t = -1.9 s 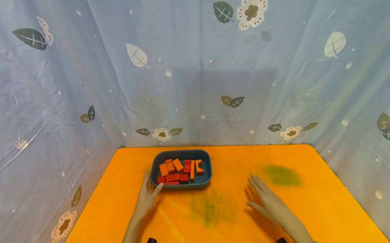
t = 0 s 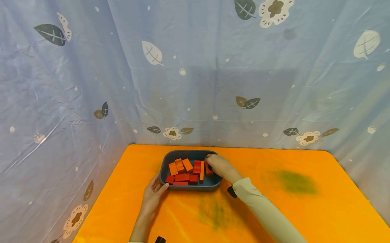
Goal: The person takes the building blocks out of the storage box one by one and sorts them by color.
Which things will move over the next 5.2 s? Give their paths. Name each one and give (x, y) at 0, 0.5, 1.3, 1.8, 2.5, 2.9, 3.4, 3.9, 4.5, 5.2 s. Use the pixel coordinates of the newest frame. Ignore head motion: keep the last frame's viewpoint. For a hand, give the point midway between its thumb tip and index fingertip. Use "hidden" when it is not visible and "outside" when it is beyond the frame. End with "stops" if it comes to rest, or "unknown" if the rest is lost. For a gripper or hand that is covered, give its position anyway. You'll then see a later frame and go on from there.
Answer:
orange arch block: (208, 170) (206, 175) (206, 177) (207, 176) (226, 161) (236, 165) stops
right hand: (209, 166) (211, 171) (211, 175) (210, 175) (232, 163) (242, 168) (241, 165) (216, 162) (204, 166) (211, 168)

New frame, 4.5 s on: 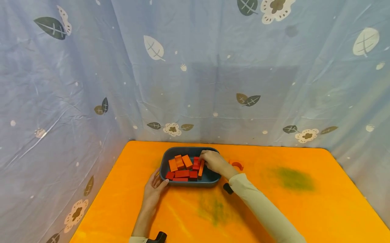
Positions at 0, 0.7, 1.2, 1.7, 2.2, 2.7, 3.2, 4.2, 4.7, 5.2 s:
long thin orange block: (201, 169) (205, 170) (210, 164) (232, 158) (255, 162) (257, 166) stops
right hand: (203, 163) (210, 165) (216, 163) (242, 157) (266, 163) (268, 167) (265, 166) (202, 159) (188, 166) (190, 165)

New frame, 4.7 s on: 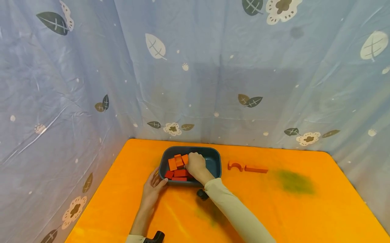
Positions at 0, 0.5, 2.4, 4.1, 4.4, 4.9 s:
orange rectangular block: (185, 159) (187, 159) (250, 163) (278, 171) stops
right hand: (187, 166) (189, 165) (257, 163) unknown

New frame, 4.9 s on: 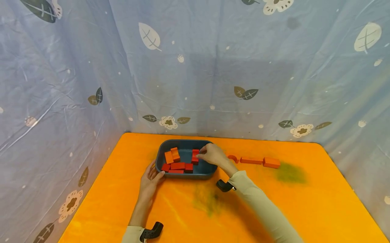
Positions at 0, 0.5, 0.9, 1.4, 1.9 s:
orange arch block: (175, 154) (175, 152) (175, 152) (179, 155) (184, 154)
right hand: (199, 155) (178, 160) (177, 159) (185, 157) (186, 151)

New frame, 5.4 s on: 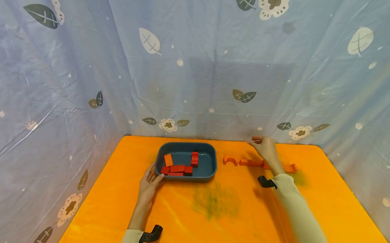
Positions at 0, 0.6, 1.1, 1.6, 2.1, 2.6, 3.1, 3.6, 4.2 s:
orange rectangular block: (168, 160) (168, 160) (168, 160) (168, 159) (172, 158) (181, 156) (197, 153) (235, 157) (265, 161)
right hand: (251, 140) (206, 137) (180, 152) (168, 165) (175, 163) (183, 158) (200, 154) (239, 158) (271, 161)

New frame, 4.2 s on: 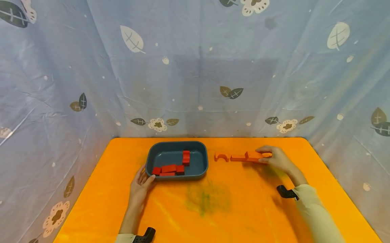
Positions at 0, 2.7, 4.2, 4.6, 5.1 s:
orange rectangular block: (254, 156) (292, 162) stops
red arch block: (186, 158) (186, 158) (214, 154) (221, 164) (221, 169)
right hand: (260, 156) (193, 155) (217, 155) (224, 166) (224, 170)

